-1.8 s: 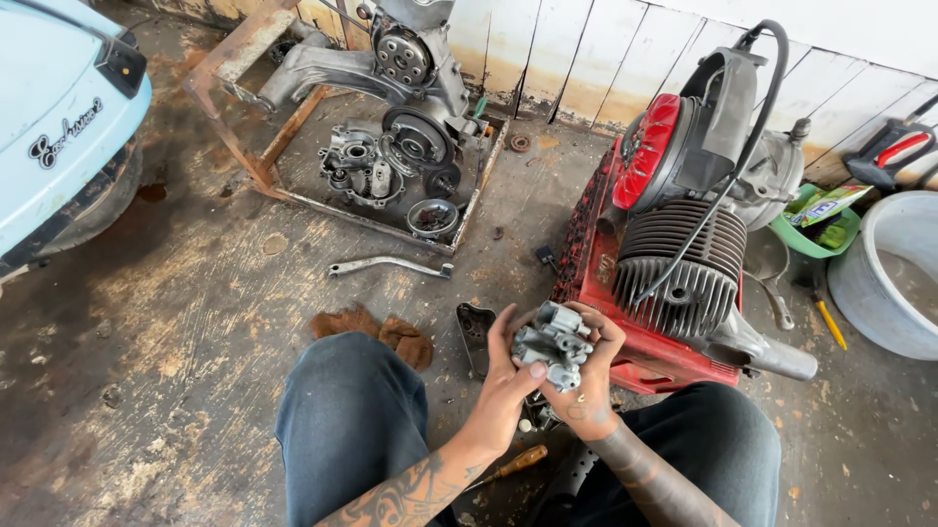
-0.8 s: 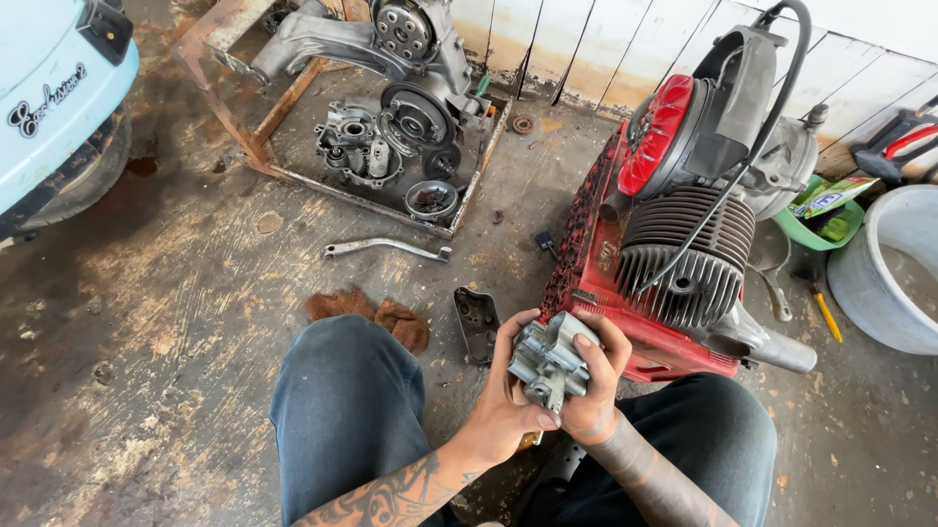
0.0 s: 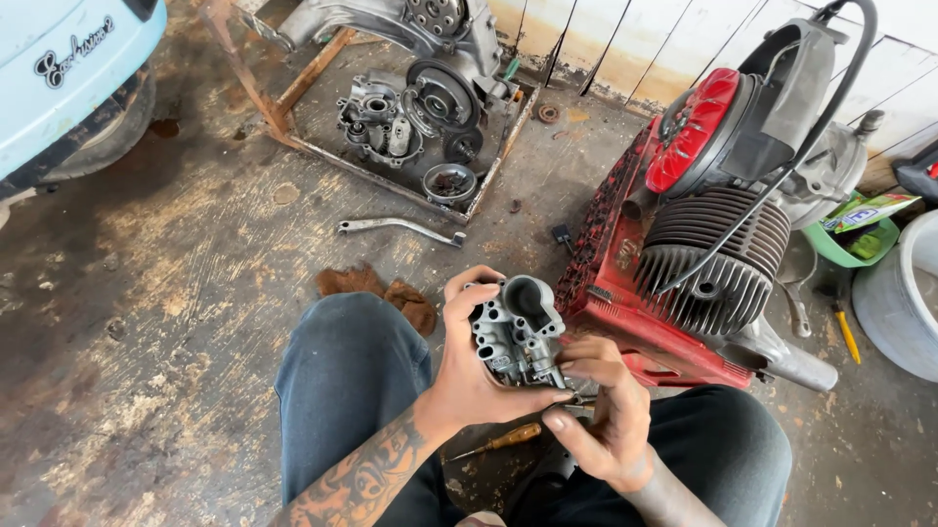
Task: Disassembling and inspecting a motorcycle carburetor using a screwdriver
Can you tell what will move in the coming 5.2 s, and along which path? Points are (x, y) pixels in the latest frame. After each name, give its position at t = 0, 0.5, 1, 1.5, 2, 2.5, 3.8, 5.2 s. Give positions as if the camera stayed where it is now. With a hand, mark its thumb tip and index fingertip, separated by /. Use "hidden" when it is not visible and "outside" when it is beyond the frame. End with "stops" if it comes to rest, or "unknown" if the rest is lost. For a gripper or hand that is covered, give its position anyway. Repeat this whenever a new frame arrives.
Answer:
grey metal carburetor body: (517, 331) (519, 326) (523, 324) (522, 320) (516, 313) (501, 310) (524, 324) (556, 348)
left hand: (561, 388)/(494, 288) (541, 355)/(518, 323) (543, 359)/(527, 314) (532, 359)/(523, 305) (538, 347)/(504, 289) (538, 361)/(484, 280) (520, 305)/(507, 286) (546, 358)/(551, 337)
right hand: (551, 413)/(566, 371) (541, 381)/(551, 352) (543, 375)/(554, 358) (542, 368)/(550, 352) (551, 361)/(554, 342) (573, 358)/(557, 329) (565, 359)/(573, 316) (626, 319)/(616, 315)

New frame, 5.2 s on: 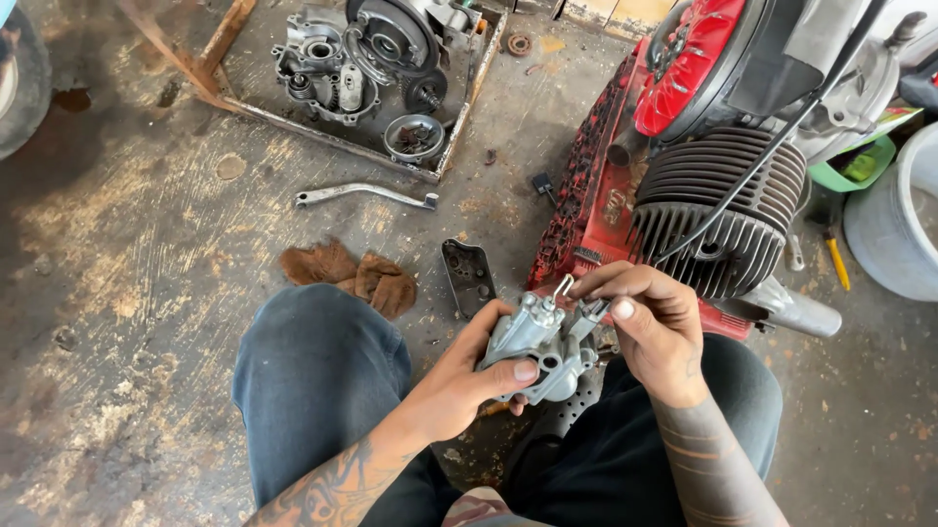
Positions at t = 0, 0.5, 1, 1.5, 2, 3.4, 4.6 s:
grey metal carburetor body: (539, 348) (512, 336) (491, 328) (503, 317) (524, 330) (532, 366) (526, 348)
small spring-loaded choke plunger: (594, 309) (563, 306) (539, 292) (549, 277) (690, 243) (713, 291) (620, 325)
left hand: (528, 366)/(532, 332) (503, 351)/(508, 319) (485, 340)/(485, 311) (497, 338)/(492, 303) (517, 380)/(511, 299) (526, 413)/(519, 312) (538, 398)/(526, 300)
right hand: (617, 308)/(605, 303) (578, 313)/(576, 300) (553, 301)/(552, 292) (565, 280)/(563, 269) (727, 234)/(726, 238) (758, 290)/(742, 268) (643, 344)/(654, 325)

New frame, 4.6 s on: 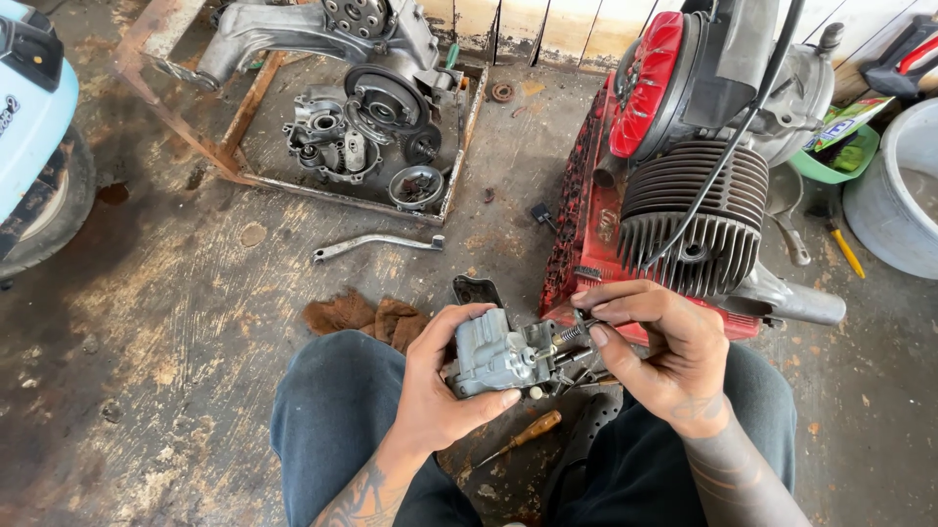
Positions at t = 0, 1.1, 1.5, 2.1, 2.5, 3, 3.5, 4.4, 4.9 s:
grey metal carburetor body: (498, 356) (471, 316) (399, 304) (329, 334) (342, 334) (375, 330) (418, 363) (469, 406) (474, 403)
small spring-loaded choke plunger: (576, 325) (497, 270) (407, 248) (326, 287) (342, 285) (391, 296) (459, 341) (519, 395) (522, 389)
left hand: (512, 399)/(495, 313) (456, 329)/(460, 295) (383, 296)/(384, 295) (290, 319)/(319, 314) (306, 314)/(336, 321) (368, 339)/(363, 309) (436, 395)/(397, 327) (494, 442)/(448, 391) (506, 430)/(459, 406)
right hand: (599, 340)/(603, 321) (579, 302)/(563, 274) (537, 347)/(541, 315) (544, 395)/(546, 383) (477, 394)/(471, 382) (454, 393)/(455, 383) (509, 336)/(499, 311) (536, 410)/(541, 384) (540, 413)/(541, 389)

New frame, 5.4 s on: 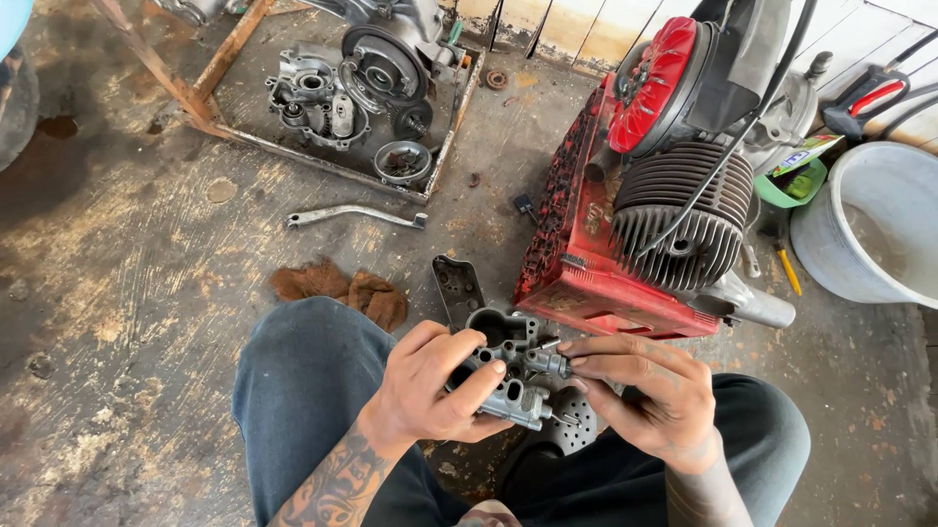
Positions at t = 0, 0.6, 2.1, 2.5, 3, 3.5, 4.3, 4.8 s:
grey metal carburetor body: (507, 369) (503, 358) (495, 341) (503, 332) (518, 306) (509, 313) (386, 260) (327, 284)
wooden-handled screwdriver: (490, 412) (490, 412) (490, 412) (490, 412) (490, 412) (490, 412) (462, 432) (460, 415)
small spring-loaded choke plunger: (558, 363) (552, 347) hidden (551, 320) (567, 313) (555, 326) (444, 289) (393, 305)
left hand: (522, 395)/(499, 363) (522, 386)/(499, 347) (494, 372)/(495, 316) (504, 364)/(516, 309) (519, 355)/(481, 284) (483, 336)/(511, 310) (359, 269)/(397, 232) (326, 306)/(351, 242)
right hand: (578, 385)/(581, 372) (559, 371)/(571, 345) (549, 335)/(549, 309) (506, 373)/(496, 316) (520, 348)/(539, 291) (500, 361)/(527, 290) (466, 413)/(458, 395) (469, 422)/(471, 412)

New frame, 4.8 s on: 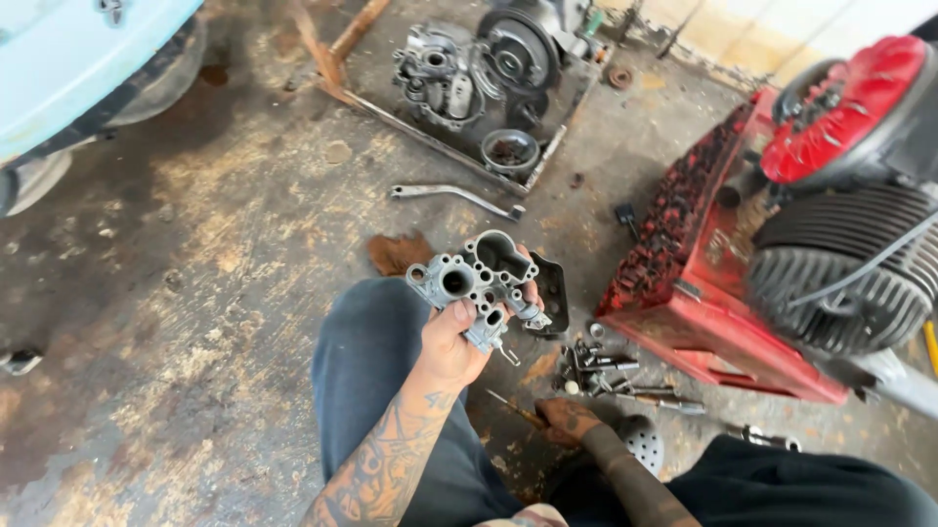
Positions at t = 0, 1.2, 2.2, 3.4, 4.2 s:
grey metal carburetor body: (475, 285) (495, 279) (491, 282) (493, 280) (499, 284)
wooden-handled screwdriver: (533, 419) (638, 377) (629, 377) stops
small spring-loaded choke plunger: (538, 321) (549, 307) (548, 308) (552, 308) (557, 311)
left hand: (474, 309)/(503, 245) (489, 283)/(510, 249) (505, 294)/(512, 256) (514, 292)/(514, 255) (524, 298)/(512, 243)
right hand: (544, 428)/(546, 419) (652, 422)/(674, 388) (651, 438)/(665, 388) (661, 412)/(660, 385) (650, 422)/(661, 392)

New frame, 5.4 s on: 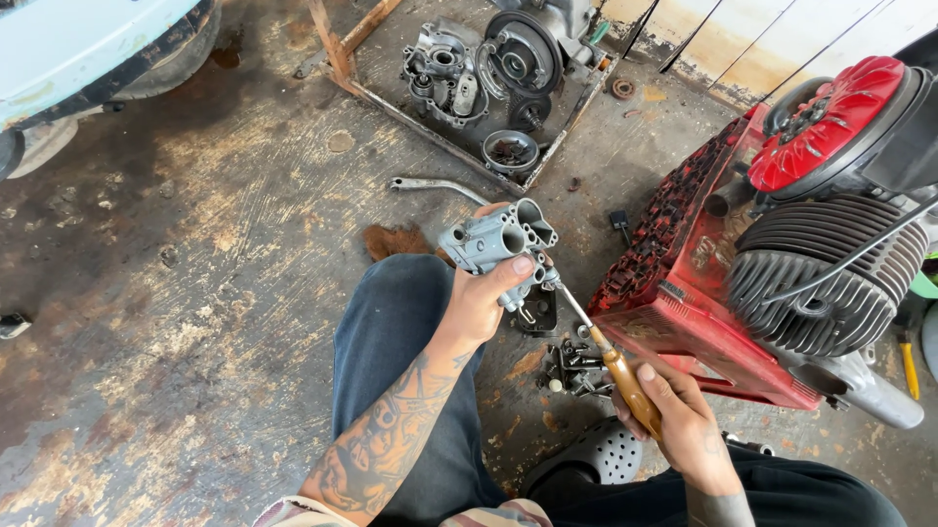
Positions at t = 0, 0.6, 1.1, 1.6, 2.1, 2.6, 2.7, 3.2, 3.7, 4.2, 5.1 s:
grey metal carburetor body: (500, 250) (500, 248) (502, 252) (509, 253) (510, 253) (507, 251) (508, 252) (513, 256) stops
small spring-loaded choke plunger: (551, 278) (553, 276) (555, 281) (558, 282) (562, 284) (559, 285) (559, 287) (560, 291) (567, 296) stops
left hand: (524, 266)/(521, 210) (525, 262)/(522, 213) (526, 265)/(525, 219) (535, 272)/(525, 214) (531, 266)/(526, 221) (528, 264)/(529, 232) (528, 265)/(528, 228) (532, 269)/(531, 228) (542, 279)/(540, 224) stops
right hand: (645, 371)/(615, 370) (621, 397)/(622, 372) (622, 399)/(628, 373) (618, 413)/(619, 384) (623, 402)/(620, 378) (622, 406)/(622, 386) (626, 403)/(626, 385) (630, 398)/(622, 385) (627, 396)/(618, 380) (624, 397)/(627, 379) (613, 402)/(620, 379)

